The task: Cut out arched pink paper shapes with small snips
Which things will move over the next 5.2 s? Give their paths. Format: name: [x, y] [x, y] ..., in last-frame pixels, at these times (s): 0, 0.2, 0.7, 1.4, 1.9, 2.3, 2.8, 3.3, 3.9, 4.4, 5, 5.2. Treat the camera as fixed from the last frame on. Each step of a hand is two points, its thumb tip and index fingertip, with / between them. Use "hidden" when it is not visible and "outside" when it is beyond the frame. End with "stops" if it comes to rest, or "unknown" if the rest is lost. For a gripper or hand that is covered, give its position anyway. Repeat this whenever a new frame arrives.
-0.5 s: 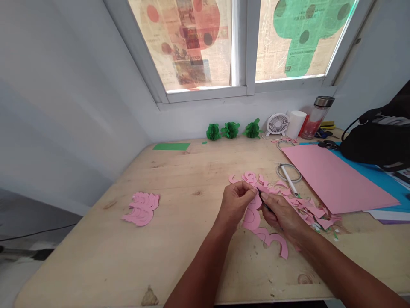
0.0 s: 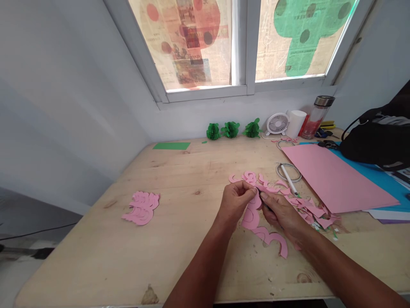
small dark snips: [266, 204] [266, 204] [265, 207] [265, 207] [265, 206] [274, 198] [272, 197] [278, 196] [280, 192] [282, 190] [276, 196] [273, 199]
pink paper cutout with arches: [252, 212] [249, 213] [246, 214] [247, 215] [248, 214] [252, 208] [258, 204] [255, 192] [257, 184] [257, 185] [251, 180] [251, 180]
left hand: [259, 190]/[255, 196] [258, 191]/[254, 197] [257, 193]/[252, 199] [258, 193]/[254, 199] [258, 193]/[255, 198] [257, 188]/[254, 195] [256, 186]/[251, 190] [245, 179]/[241, 182] [253, 184]/[249, 187] [259, 187]/[258, 192] [254, 183]/[251, 186] [254, 184]/[251, 186]
right hand: [261, 192]/[262, 209] [260, 193]/[260, 210] [259, 195]/[259, 212] [260, 194]/[266, 213] [260, 193]/[264, 211] [271, 184]/[262, 195] [256, 199]/[263, 203] [268, 188]/[269, 198] [266, 189]/[275, 199] [268, 187]/[274, 195] [274, 183]/[269, 198] [271, 186]/[263, 198]

